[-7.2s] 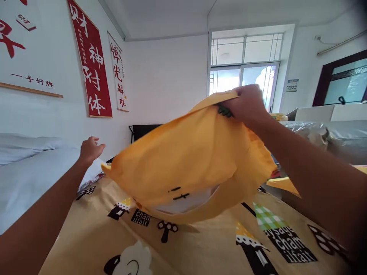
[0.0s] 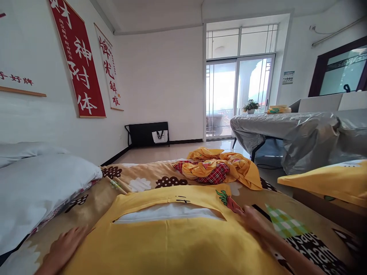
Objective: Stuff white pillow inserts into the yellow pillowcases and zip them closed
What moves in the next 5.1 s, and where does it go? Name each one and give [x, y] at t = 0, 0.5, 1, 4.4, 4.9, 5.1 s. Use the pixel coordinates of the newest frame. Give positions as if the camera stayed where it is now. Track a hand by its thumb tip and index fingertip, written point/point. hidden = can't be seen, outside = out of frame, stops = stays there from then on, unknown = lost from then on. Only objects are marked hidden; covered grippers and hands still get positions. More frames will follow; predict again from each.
yellow pillowcase with white pillow insert: hidden [173, 250] [170, 256] [174, 235] stops

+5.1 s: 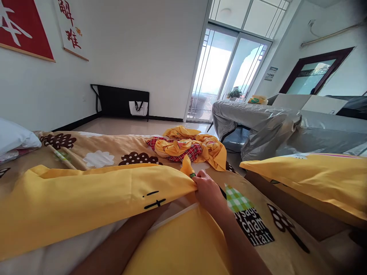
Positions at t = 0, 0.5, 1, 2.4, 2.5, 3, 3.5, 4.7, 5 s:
right hand: [201, 187]/[194, 189] [197, 186]/[187, 184] [199, 188]/[190, 187] [193, 187]/[189, 190] [195, 187]/[191, 190] [189, 184]/[187, 182] [189, 187]/[184, 188] [194, 185]/[187, 179] [193, 184]/[186, 177]

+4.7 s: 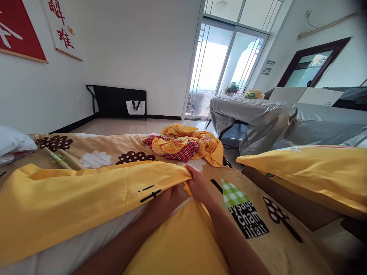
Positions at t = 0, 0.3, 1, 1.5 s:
left hand: [174, 188]/[182, 177] [176, 185]/[182, 177] [188, 198]/[188, 183] [188, 198]/[188, 183]

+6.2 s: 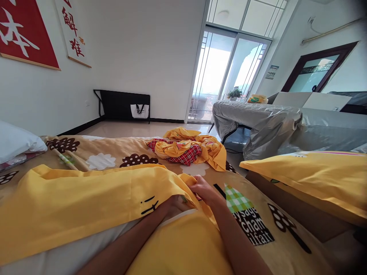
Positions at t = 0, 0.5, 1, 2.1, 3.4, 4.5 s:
yellow pillowcase with white pillow insert: [126, 222] [127, 222] [129, 220] [131, 231] [143, 269] outside
right hand: [183, 190]/[186, 184] [182, 191]/[180, 187] [198, 171]/[198, 169] [219, 160]/[215, 157] [227, 185]/[212, 168] [243, 193]/[228, 173]

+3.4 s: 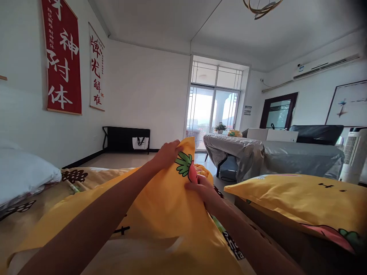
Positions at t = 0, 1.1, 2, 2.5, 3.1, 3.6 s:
yellow pillowcase with white pillow insert: [146, 225] [144, 225] [140, 222] [141, 222] [141, 226] [144, 235]
left hand: [183, 147]/[177, 152] [184, 149]/[182, 153] [175, 143]/[172, 147] [178, 147]/[177, 148] [181, 152]/[180, 154] [143, 217]/[148, 217]
right hand: [183, 186]/[180, 181] [184, 186]/[185, 182] [198, 181]/[187, 183] [188, 194]/[181, 183] [186, 190]/[182, 182] [191, 195]/[189, 193]

